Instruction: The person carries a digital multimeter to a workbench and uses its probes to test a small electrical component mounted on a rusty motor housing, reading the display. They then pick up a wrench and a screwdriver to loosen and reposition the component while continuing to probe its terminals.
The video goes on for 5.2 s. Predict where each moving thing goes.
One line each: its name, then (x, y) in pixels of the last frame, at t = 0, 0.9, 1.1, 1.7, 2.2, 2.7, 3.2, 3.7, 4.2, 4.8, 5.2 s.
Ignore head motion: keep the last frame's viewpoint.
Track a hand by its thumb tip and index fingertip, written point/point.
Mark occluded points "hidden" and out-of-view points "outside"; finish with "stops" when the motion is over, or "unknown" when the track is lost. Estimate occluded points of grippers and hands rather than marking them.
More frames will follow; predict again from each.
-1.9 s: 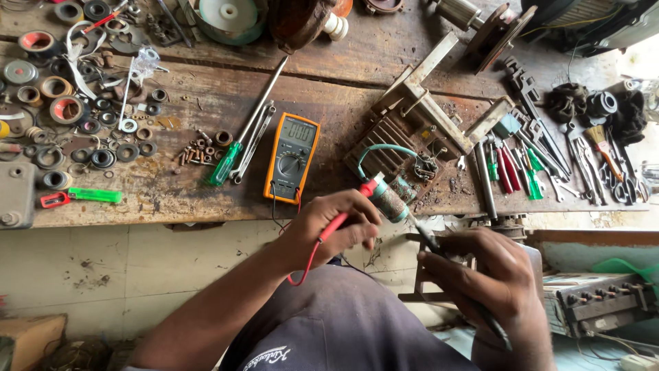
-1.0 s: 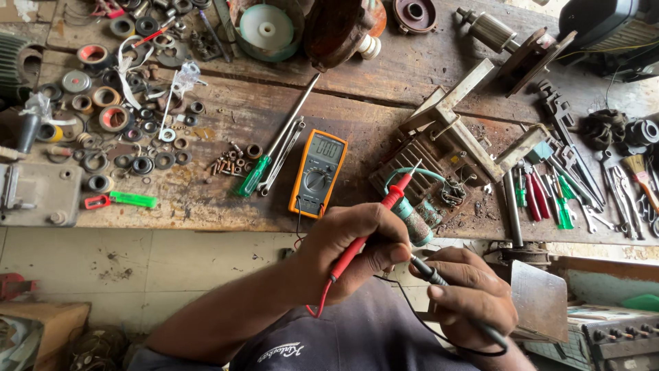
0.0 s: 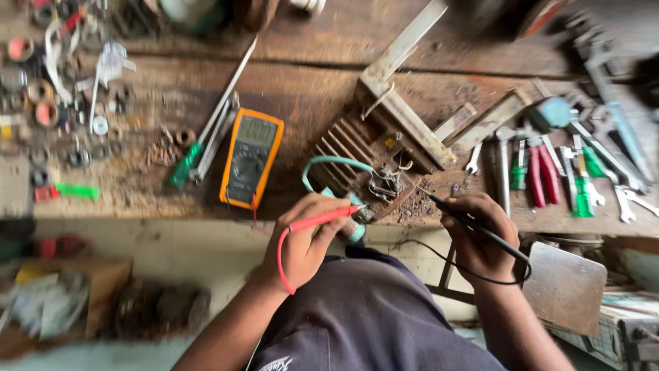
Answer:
red multimeter probe: (325, 217) (337, 247) (340, 249) (344, 255) (346, 255) (358, 253) (361, 257) (359, 255) (361, 251) (362, 228) (362, 221)
black multimeter probe: (476, 227) (473, 206) (475, 208) (478, 209) (475, 207) (473, 204) (472, 197) (468, 197) (465, 207) (449, 178) (445, 171)
left hand: (341, 218)/(344, 205) (361, 236)/(350, 218) (364, 237)/(353, 219) (367, 240)/(356, 225) (369, 238)/(358, 223) (376, 235)/(364, 215) (377, 241)/(364, 214) (377, 239)/(365, 215) (378, 236)/(366, 214) (372, 223)/(367, 211) (373, 217)/(367, 210)
right hand: (447, 217)/(456, 204) (455, 213)/(466, 201) (459, 216)/(466, 204) (463, 215)/(470, 200) (459, 215)/(464, 201) (441, 206)/(450, 192) (427, 199)/(437, 186) (423, 200)/(433, 186) (426, 204)/(430, 190) (416, 186)/(420, 173) (418, 180)/(419, 169)

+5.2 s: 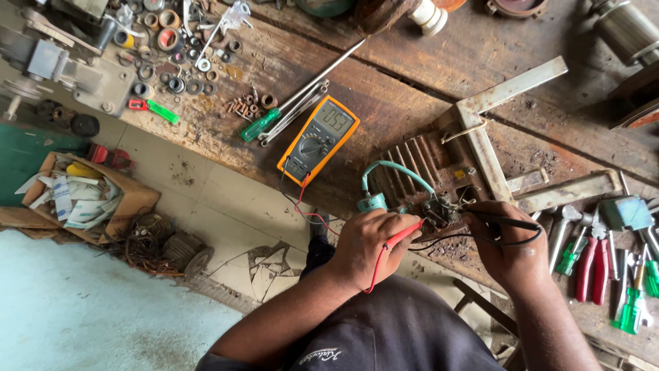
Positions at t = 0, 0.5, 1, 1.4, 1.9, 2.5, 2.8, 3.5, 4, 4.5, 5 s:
red multimeter probe: (405, 233) (402, 230) (402, 230) (402, 230) (401, 231) (401, 231) (400, 230) (400, 230) (396, 222) (325, 233) (323, 186)
black multimeter probe: (501, 220) (498, 217) (499, 217) (498, 217) (498, 218) (497, 219) (497, 218) (496, 217) (492, 217) (347, 263) (346, 177)
left hand: (416, 233)/(415, 224) (417, 231)/(414, 222) (418, 231)/(415, 221) (416, 232)/(415, 221) (415, 232)/(415, 222) (412, 232)/(416, 221) (414, 232)/(416, 221) (413, 232)/(415, 221) (412, 229)/(415, 217) (325, 251)/(339, 226) (302, 211)/(322, 178)
right hand: (470, 218)/(474, 208) (469, 218)/(473, 207) (467, 218)/(474, 206) (466, 219)/(473, 206) (466, 219)/(473, 208) (466, 218)/(473, 208) (465, 218)/(473, 207) (465, 219)/(473, 207) (469, 223)/(472, 211) (377, 261)/(360, 232) (324, 207)/(333, 181)

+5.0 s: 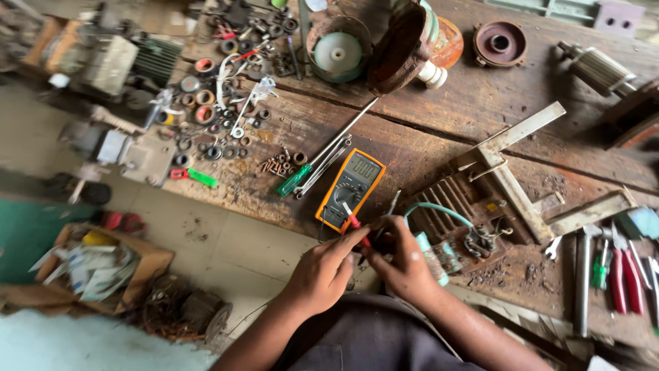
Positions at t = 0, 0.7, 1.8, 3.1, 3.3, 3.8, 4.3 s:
red multimeter probe: (359, 231) (393, 160) (407, 161) stops
black multimeter probe: (385, 222) (405, 177) hidden hidden hidden hidden hidden
left hand: (350, 258)/(365, 225) (356, 264)/(369, 225) (451, 268)/(453, 253) (381, 248)/(387, 232) (388, 250)/(393, 234) (431, 260)/(437, 242) (447, 261)/(448, 242)
right hand: (367, 251)/(374, 226) (397, 185)/(410, 160) (471, 242)/(484, 233) outside outside outside outside

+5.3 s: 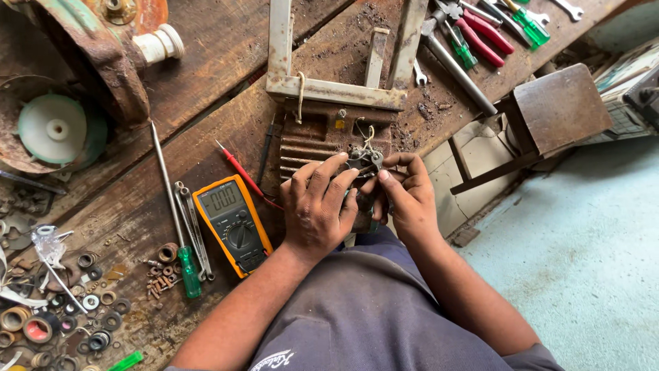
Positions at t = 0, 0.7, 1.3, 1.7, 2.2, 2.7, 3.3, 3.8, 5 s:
small open-ended steel wrench: (382, 177) (391, 159) (417, 185) (438, 189) (598, 38) outside hidden hidden hidden
left hand: (352, 193)/(354, 170) (353, 191)/(356, 171) (353, 191)/(354, 172) (352, 188)/(352, 169) (340, 181)/(337, 171) (430, 240)/(424, 242) (348, 188)/(338, 185) (333, 165)/(319, 161) (336, 109)/(324, 90)
right hand: (385, 173)/(387, 162) (396, 159)/(393, 158) (436, 188)/(414, 168) (454, 192)/(435, 166) (591, 40)/(586, 22) (530, 44)/(540, 32) (376, 194)/(371, 193) (364, 174)/(366, 173) (369, 164)/(371, 162)

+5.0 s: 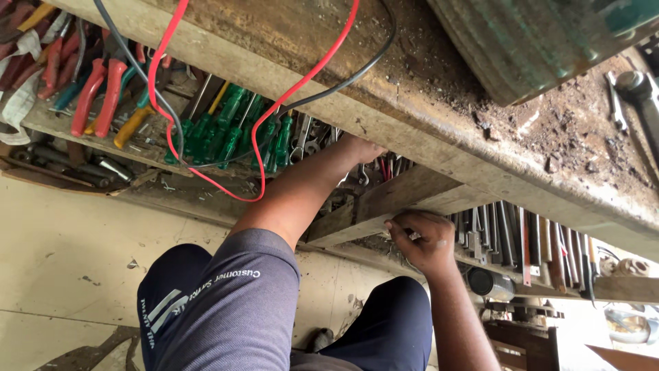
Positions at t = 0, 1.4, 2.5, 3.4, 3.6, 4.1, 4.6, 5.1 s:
small shiny steel wrench: hidden hidden hidden hidden hidden (354, 219) (536, 281) hidden
left hand: (410, 140)/(418, 113) (411, 116)/(415, 102) (418, 135)/(418, 120) (418, 137)/(418, 126) (418, 140)/(418, 125) (340, 197)/(338, 194) (527, 214)/(512, 220) unknown
right hand: (390, 222)/(396, 224) (390, 225)/(394, 224) (389, 225)/(394, 226) (389, 224)/(394, 225) (388, 223)/(393, 223) (384, 218)/(390, 217) (541, 310)/(520, 266) unknown

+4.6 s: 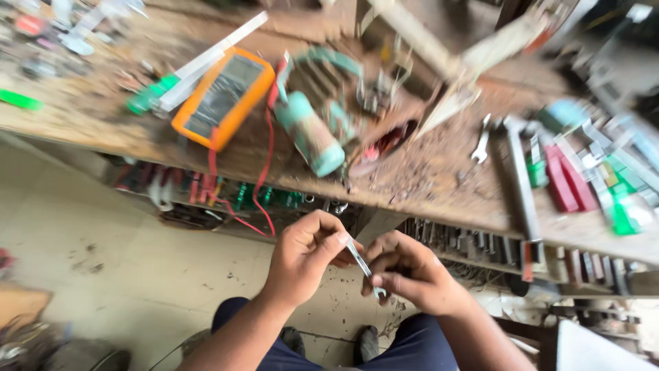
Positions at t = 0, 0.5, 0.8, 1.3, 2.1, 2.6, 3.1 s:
small shiny steel wrench: (364, 265) (335, 368) outside (387, 300) (377, 174) (389, 195) (382, 195)
left hand: (341, 235)/(343, 237) (277, 313)/(261, 309) (197, 355)/(179, 296) (354, 256)/(345, 227) (350, 102)/(356, 75) (380, 124)/(394, 111) (376, 126)/(391, 114)
right hand: (377, 280)/(371, 259) outside/(384, 337) outside/(352, 363) outside/(392, 298) (380, 193)/(379, 194) (389, 207)/(386, 213) (376, 212)/(378, 212)

